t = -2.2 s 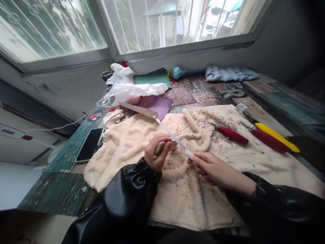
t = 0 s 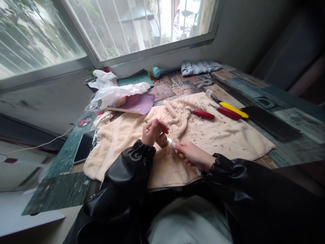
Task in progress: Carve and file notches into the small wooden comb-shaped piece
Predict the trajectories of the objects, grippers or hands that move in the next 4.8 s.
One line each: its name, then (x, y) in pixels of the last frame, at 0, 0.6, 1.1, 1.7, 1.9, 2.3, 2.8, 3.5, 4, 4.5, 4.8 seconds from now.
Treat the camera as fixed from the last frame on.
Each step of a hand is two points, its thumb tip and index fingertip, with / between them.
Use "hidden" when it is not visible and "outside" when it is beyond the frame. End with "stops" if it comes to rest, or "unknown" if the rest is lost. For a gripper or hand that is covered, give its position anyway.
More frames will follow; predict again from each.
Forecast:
notched wooden comb-shaped piece: (162, 140) (162, 141) (157, 139) (158, 140) (159, 141) (157, 139) (161, 141) (157, 140) (160, 142) (156, 137) (156, 140)
long thin file with white handle: (173, 144) (172, 144) (169, 143) (170, 144) (168, 144) (168, 142) (168, 142) (164, 142) (168, 144) (166, 142) (163, 142)
left hand: (158, 119)/(165, 128) (154, 120)/(157, 134) (149, 125)/(153, 138) (148, 122)/(151, 135) (151, 123)/(153, 136) (149, 120)/(151, 133) (150, 121)/(151, 134) (145, 122)/(147, 135) (150, 126)/(152, 139) (147, 122)/(154, 126) (149, 124)/(156, 136)
right hand: (174, 144)/(178, 152) (174, 144)/(175, 152) (171, 145)/(174, 152) (170, 145)/(174, 152) (169, 144)/(173, 150) (170, 144)/(174, 150) (170, 144)/(174, 149) (168, 145)/(171, 152) (169, 145)/(172, 153) (167, 143)/(170, 151) (165, 142)/(168, 150)

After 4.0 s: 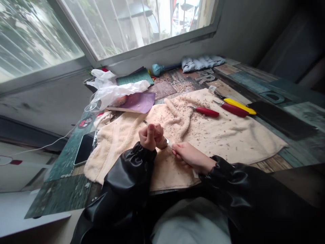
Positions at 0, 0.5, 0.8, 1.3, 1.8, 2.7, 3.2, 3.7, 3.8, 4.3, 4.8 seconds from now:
notched wooden comb-shaped piece: (162, 142) (157, 137) (158, 141) (159, 139) (159, 138) (158, 137) (158, 138) (155, 138) (155, 138) (156, 139) (158, 140)
long thin file with white handle: (170, 144) (168, 142) (165, 142) (167, 141) (169, 141) (173, 145) (175, 147) (177, 150) (178, 150) (173, 145) (173, 145)
left hand: (151, 126)/(154, 139) (148, 122)/(155, 126) (150, 124)/(157, 136) (152, 125)/(155, 137) (148, 123)/(153, 136) (148, 123)/(159, 132) (154, 121)/(162, 128) (149, 124)/(153, 136) stops
right hand: (171, 145)/(175, 153) (170, 143)/(173, 151) (167, 142)/(170, 150) (170, 143)/(174, 151) (172, 144)/(176, 151) (174, 146)/(179, 154) (177, 149)/(181, 157) (178, 150)/(184, 160) (177, 150)/(184, 158) (174, 147)/(179, 154) (172, 145)/(178, 153)

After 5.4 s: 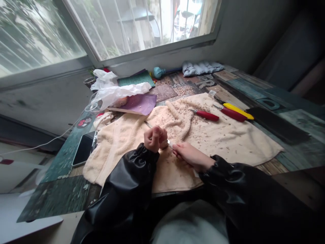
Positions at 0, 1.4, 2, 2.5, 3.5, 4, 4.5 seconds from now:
notched wooden comb-shaped piece: (164, 145) (164, 143) (158, 141) (157, 140) (161, 130) (164, 132) (163, 138)
long thin file with white handle: (171, 146) (176, 148) (166, 143) (167, 142) (170, 131) stops
left hand: (156, 127)/(158, 139) (158, 127)/(159, 138) (154, 128)/(156, 139) (151, 126)/(155, 136) (169, 136)/(162, 123) (171, 137)/(162, 122) (168, 131)/(171, 129)
right hand: (174, 147)/(179, 155) (174, 147)/(180, 155) (170, 145)/(175, 153) (168, 143)/(173, 150) (175, 131)/(170, 132) (176, 134)/(173, 137) (176, 134)/(173, 135)

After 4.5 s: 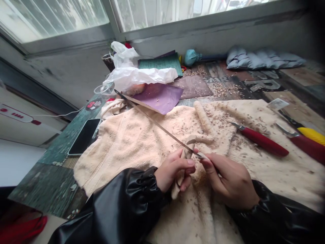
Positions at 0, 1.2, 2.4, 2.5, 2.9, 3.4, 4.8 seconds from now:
notched wooden comb-shaped piece: (183, 167) (185, 151) (192, 154) (192, 155) (193, 157) (195, 157) (180, 181)
long thin file with white handle: (200, 156) (205, 139) stops
red-handled carving knife: (259, 140) (259, 140) (258, 138) (262, 138) (264, 135) (276, 122) (213, 171)
left hand: (196, 162)/(199, 154) (197, 163)/(188, 142) (197, 168)/(189, 140) (196, 166)/(188, 140) (196, 170)/(191, 144) (192, 170)/(193, 147) (176, 191)/(185, 171)
right hand: (204, 163)/(199, 162) (216, 147)/(213, 139) (240, 137)/(243, 134) (247, 138)/(253, 133) (253, 134)/(259, 131) (278, 119)/(274, 117) (220, 153)/(228, 180)

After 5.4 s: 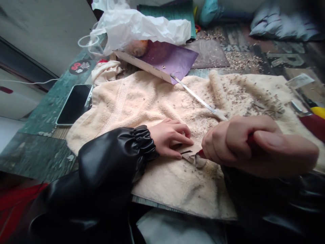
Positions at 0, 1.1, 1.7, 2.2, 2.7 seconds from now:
notched wooden comb-shaped piece: (187, 153) (176, 144) (183, 149) (189, 154) (189, 154)
red-handled carving knife: (229, 149) (203, 159) (204, 150) (210, 156) (210, 142)

